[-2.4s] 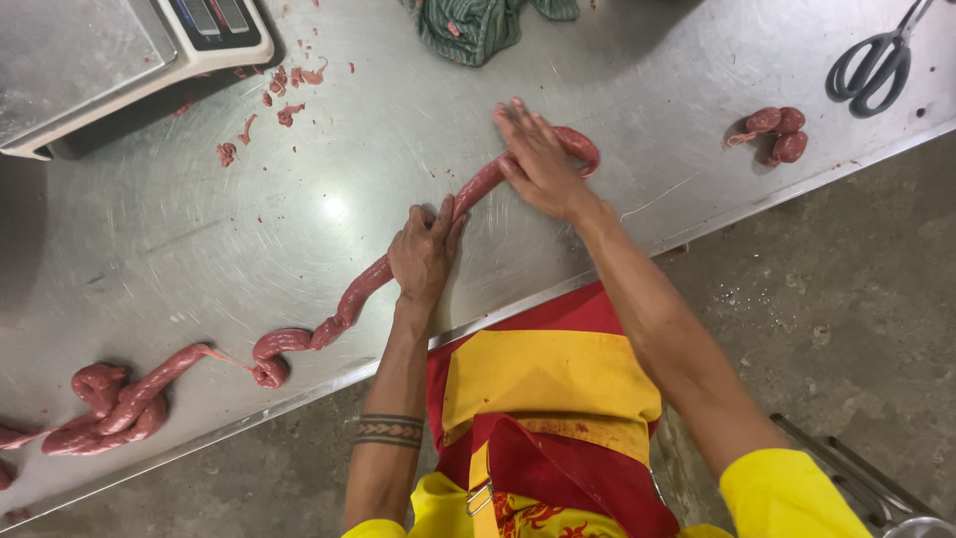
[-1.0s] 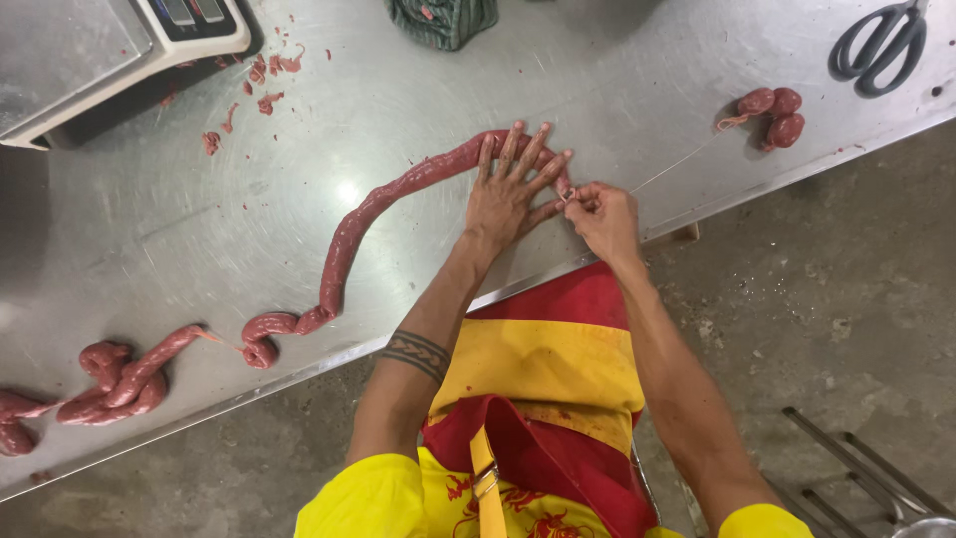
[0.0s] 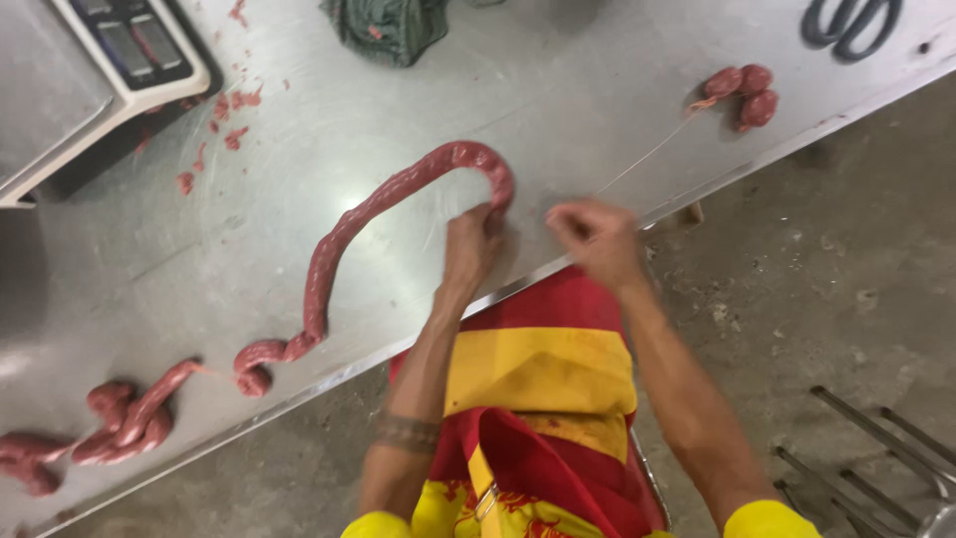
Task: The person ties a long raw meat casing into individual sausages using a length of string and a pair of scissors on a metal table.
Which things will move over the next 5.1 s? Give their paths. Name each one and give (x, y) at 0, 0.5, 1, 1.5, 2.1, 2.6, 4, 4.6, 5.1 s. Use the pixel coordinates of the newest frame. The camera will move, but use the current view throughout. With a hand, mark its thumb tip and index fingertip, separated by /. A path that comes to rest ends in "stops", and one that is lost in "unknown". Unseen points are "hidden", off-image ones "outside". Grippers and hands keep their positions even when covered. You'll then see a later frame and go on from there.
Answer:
long stuffed sausage casing: (347, 227) (326, 249) (314, 267) (312, 264) (317, 256) (306, 283) (295, 286) (305, 266) (319, 269)
short chain of three sausage links: (745, 91) (745, 91) (745, 91) (745, 91) (745, 91) (745, 91) (745, 91) (745, 91) (692, 152)
white string: (642, 158) (642, 158) (642, 158) (642, 158) (642, 158) (642, 158) (642, 158) (572, 249) (613, 268)
black-handled scissors: (853, 19) (821, 36) (788, 53) (749, 66) (782, 59) hidden hidden (778, 84) (778, 84)
left hand: (494, 230)/(495, 216) (459, 229)/(448, 219) (441, 271)/(439, 275) (455, 263)/(460, 271) (449, 271)/(440, 271) (424, 285)/(418, 282) (407, 272)/(389, 264) (510, 283)/(501, 286) (540, 277)/(548, 260)

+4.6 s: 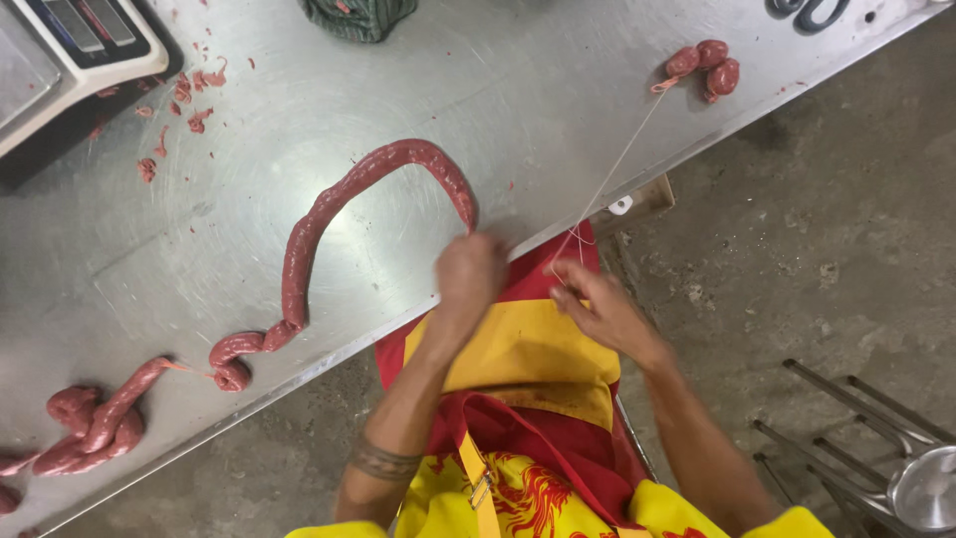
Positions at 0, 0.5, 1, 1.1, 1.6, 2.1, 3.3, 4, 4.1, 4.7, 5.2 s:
long stuffed sausage casing: (314, 221) (328, 225) (321, 223) (319, 221) (307, 220) (311, 205) (319, 211) (310, 215) (309, 217) (313, 227) (323, 241)
short chain of three sausage links: (707, 66) (717, 109) (684, 110) (684, 110) (684, 110) (684, 93) (549, 132) (552, 118) (554, 121) (509, 203) (513, 213)
white string: (583, 217) (622, 244) (545, 232) (567, 217) (509, 248) (596, 184) (595, 181) (537, 166) (532, 168) (528, 236) (512, 253)
left hand: (521, 247)/(512, 251) (554, 239)/(563, 221) (468, 253)/(477, 228) (531, 300)/(568, 296) (472, 227)/(450, 233) (485, 191)/(488, 211) (505, 174)/(501, 154) (537, 167)/(550, 163) (530, 168)/(545, 175) (451, 240)/(455, 245) (451, 253)/(445, 231)
right hand: (557, 295)/(553, 273) (681, 290)/(668, 274) (617, 358)/(596, 360) (608, 318)/(592, 316) (510, 290)/(497, 285) (672, 199)/(669, 198) (658, 207)/(668, 198) (553, 178)/(542, 176) (553, 181)/(546, 180) (581, 257)/(583, 240) (559, 272)/(557, 275)

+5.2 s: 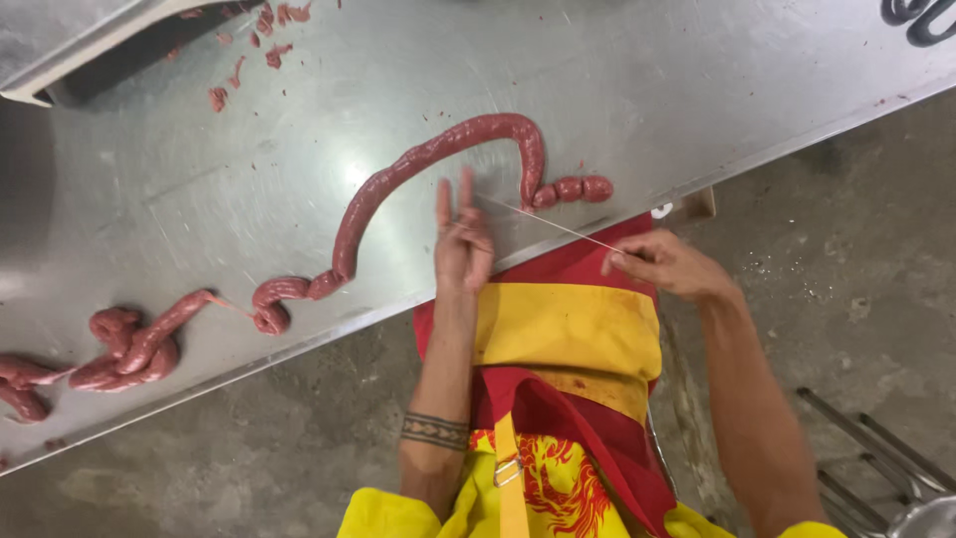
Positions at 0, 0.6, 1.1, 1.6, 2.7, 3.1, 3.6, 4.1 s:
long stuffed sausage casing: (372, 193) (368, 173) (366, 180) stops
short chain of three sausage links: (569, 190) (565, 167) (570, 176) (552, 179) (496, 222) (484, 227) (503, 222) hidden
white string: (568, 230) (595, 209) (580, 198) (527, 188) (515, 257) (541, 264) (485, 258) (488, 228)
left hand: (499, 223)/(495, 200) (512, 185)/(520, 196) (517, 208)/(535, 210) (503, 199)/(513, 195) (427, 246)/(433, 242) (412, 247)/(409, 222) (461, 219)/(466, 223) (474, 239)/(490, 232)
right hand: (606, 257)/(602, 260) (648, 244)/(640, 207) (560, 218)/(567, 203) (531, 188)/(538, 191) (581, 274)/(559, 263) (487, 233)/(467, 221) (525, 273)/(519, 241) (484, 234)/(490, 223)

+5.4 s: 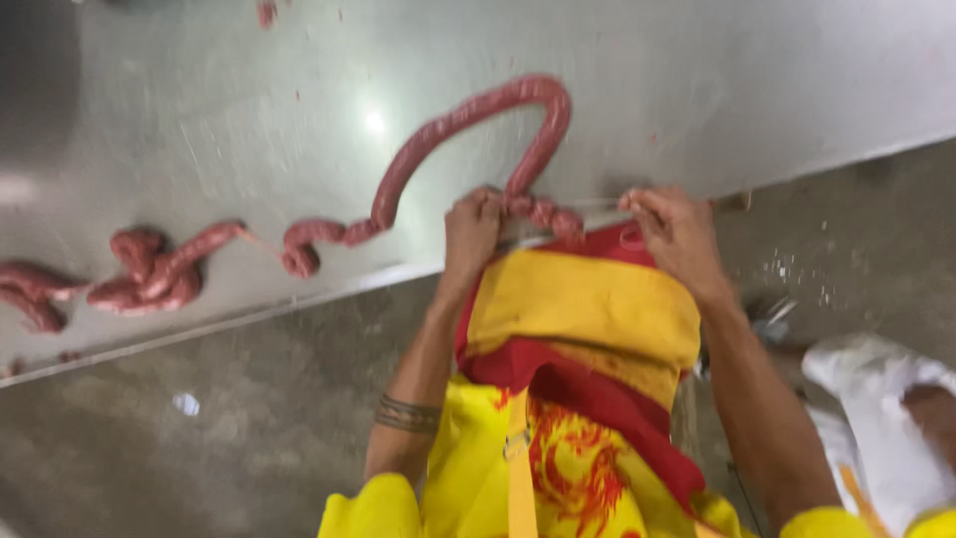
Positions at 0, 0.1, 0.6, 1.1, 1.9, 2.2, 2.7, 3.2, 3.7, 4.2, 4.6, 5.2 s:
long stuffed sausage casing: (414, 149) (415, 152) (415, 152) (421, 154) (422, 153) (408, 163) (465, 164) (491, 165) (521, 158) (519, 171) (527, 170) (560, 116)
short chain of three sausage links: (544, 214) (544, 216) (547, 212) (533, 213) (556, 211) (554, 208) (764, 41) (767, 46) (756, 49) (740, 25) (740, 25) (726, 25)
white string: (590, 203) (594, 232) (519, 254) (620, 225) (677, 174) (677, 174) (677, 174) (677, 174) (677, 174) (690, 164) (700, 157) (714, 147)
left hand: (488, 206)/(493, 211) (484, 215)/(468, 203) (477, 213)/(470, 187) (498, 200)/(498, 208) (440, 187)/(410, 162) (414, 180)/(402, 180) (441, 215)/(417, 198) (504, 183)/(500, 165) (578, 144)/(584, 92) (596, 106)/(583, 58) (575, 128)/(585, 88) (701, 55)/(688, 24)
right hand: (633, 210)/(629, 208) (621, 227)/(616, 219) (539, 269)/(522, 264) (682, 241)/(666, 256) (716, 214)/(723, 193) (558, 207)/(569, 180) (772, 64)/(787, 40) (491, 143)/(485, 85) (744, 70)/(780, 14) (617, 85)/(640, 20) (659, 100)/(681, 74) (730, 218)/(727, 221)

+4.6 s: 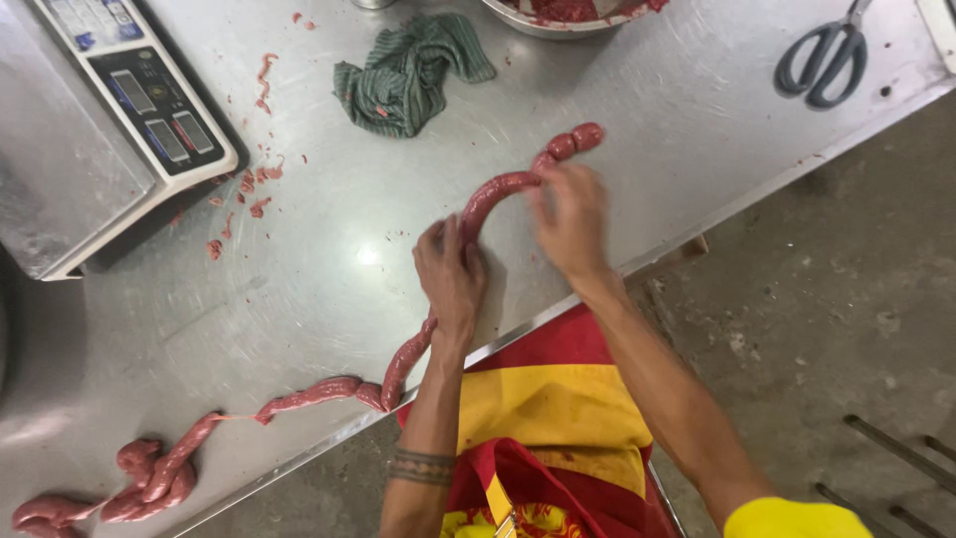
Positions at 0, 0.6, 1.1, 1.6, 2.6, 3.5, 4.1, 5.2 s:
long stuffed sausage casing: (439, 291) (463, 235) (457, 238) (442, 279) (439, 310) (437, 303) (434, 317) (413, 329)
short chain of three sausage links: (563, 146) (563, 138) (555, 143) (548, 127) (542, 130) (528, 135) (513, 128) (563, 126)
white string: (588, 237) (602, 224) (573, 240) (675, 286) (595, 281) (627, 214) (631, 299) (627, 309)
left hand: (471, 245)/(465, 216) (557, 162)/(539, 142) (531, 193)/(559, 175) (545, 169)/(548, 143) (511, 186)/(505, 169) (494, 229)/(468, 181) (499, 219)/(477, 191) (500, 194)/(485, 182)
right hand: (528, 209)/(538, 186) (641, 275)/(642, 277) (591, 261)/(606, 243) (850, 440)/(842, 429) (680, 381)/(666, 346) (687, 140)/(728, 99) (768, 391)/(751, 373) (775, 454)/(766, 441)

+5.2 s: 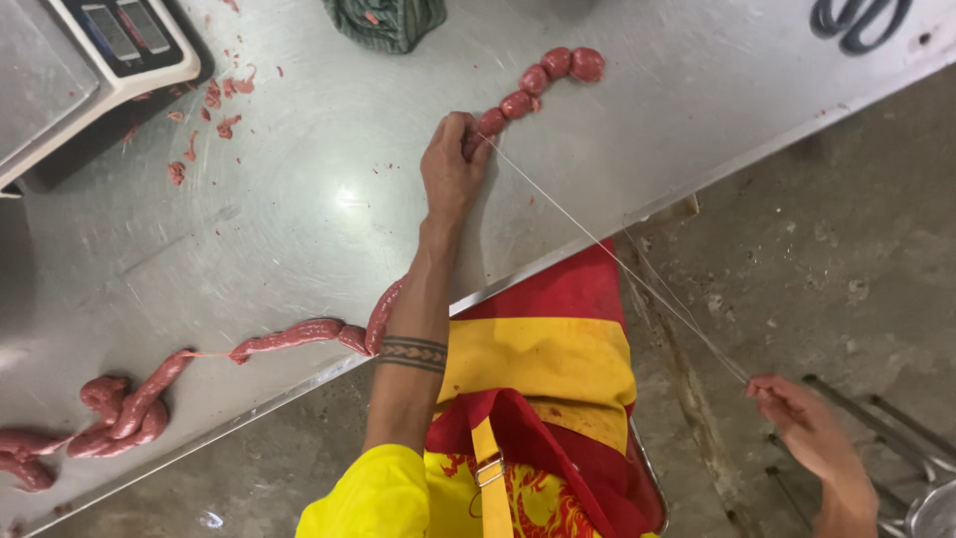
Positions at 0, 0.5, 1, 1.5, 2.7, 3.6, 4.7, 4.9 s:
long stuffed sausage casing: (399, 287) (388, 294) (377, 293) (401, 287) (423, 258) (416, 269) (404, 290) (412, 280)
short chain of three sausage links: (557, 63) (546, 82) (539, 85) (531, 75) (561, 98) (564, 107) stops
white string: (620, 263) (732, 366) (677, 181) (499, 219) (499, 219) (499, 219) (697, 246) (643, 320)
left hand: (489, 141)/(471, 128) (487, 180)/(508, 163) (477, 189)/(500, 172) (460, 173)/(442, 151) (472, 186)/(467, 175) (479, 199)/(481, 189) (458, 200)/(462, 182) (458, 193)/(460, 185)
right hand: (759, 403)/(751, 390) (795, 380)/(781, 375) (910, 230)/outside (508, 314)/(500, 244) (584, 266)/(597, 204) (543, 290)/(533, 227) (851, 289)/(864, 282) (796, 348)/(797, 341)

